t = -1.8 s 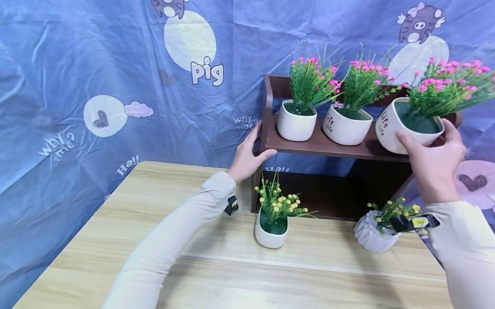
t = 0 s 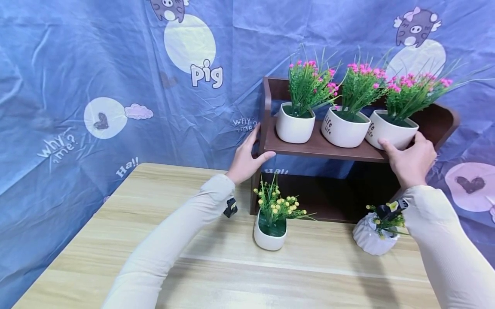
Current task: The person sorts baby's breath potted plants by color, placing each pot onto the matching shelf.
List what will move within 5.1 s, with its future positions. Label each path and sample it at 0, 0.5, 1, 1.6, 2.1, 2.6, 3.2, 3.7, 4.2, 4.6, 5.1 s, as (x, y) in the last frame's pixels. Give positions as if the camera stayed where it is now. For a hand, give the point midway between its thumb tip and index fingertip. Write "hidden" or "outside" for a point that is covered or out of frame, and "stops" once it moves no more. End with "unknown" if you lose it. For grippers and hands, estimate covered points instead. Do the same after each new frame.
right hand: (404, 137) (403, 138) (400, 141) (391, 154) (374, 181) (344, 216) (317, 231) (289, 233) (281, 230) (295, 231) (291, 232)

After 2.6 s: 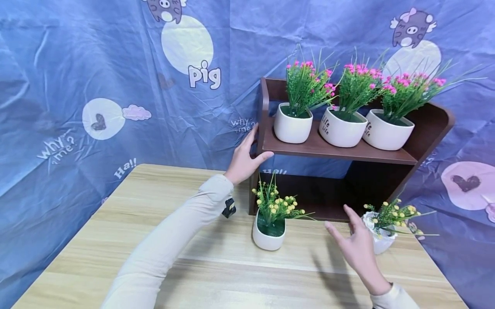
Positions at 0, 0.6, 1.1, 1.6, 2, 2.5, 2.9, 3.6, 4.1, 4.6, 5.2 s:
yellow flower plant in smooth white pot: (270, 224) (270, 224) (270, 224) (270, 223) (279, 223) (279, 224) (280, 224) (290, 214) (290, 198) (286, 187) (284, 180)
right hand: (342, 215) (315, 231) (287, 233) (279, 230) (293, 231) (290, 232) (291, 232) (301, 223) (300, 206) (295, 194) (291, 188)

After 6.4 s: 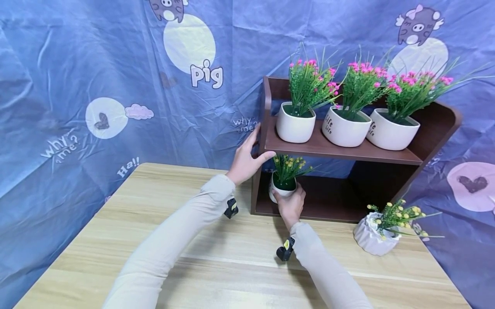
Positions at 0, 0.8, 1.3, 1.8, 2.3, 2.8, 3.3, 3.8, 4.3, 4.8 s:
right hand: (290, 187) (295, 194) (306, 207) (325, 221) (351, 237) (388, 247) (401, 243) (394, 236) stops

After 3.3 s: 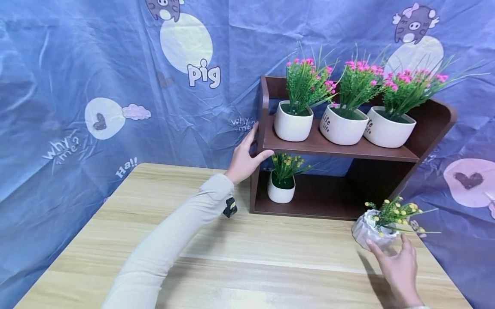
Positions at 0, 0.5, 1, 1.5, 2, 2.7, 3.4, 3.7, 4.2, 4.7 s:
yellow flower plant in ribbed pot: (378, 227) (379, 226) (378, 227) (378, 227) (377, 226) (356, 213) (336, 192) (333, 187) (331, 183) (329, 184)
right hand: (399, 240) (392, 233) (389, 234) (389, 234) (387, 233) (363, 220) (341, 196) (339, 190) (337, 186) (335, 188)

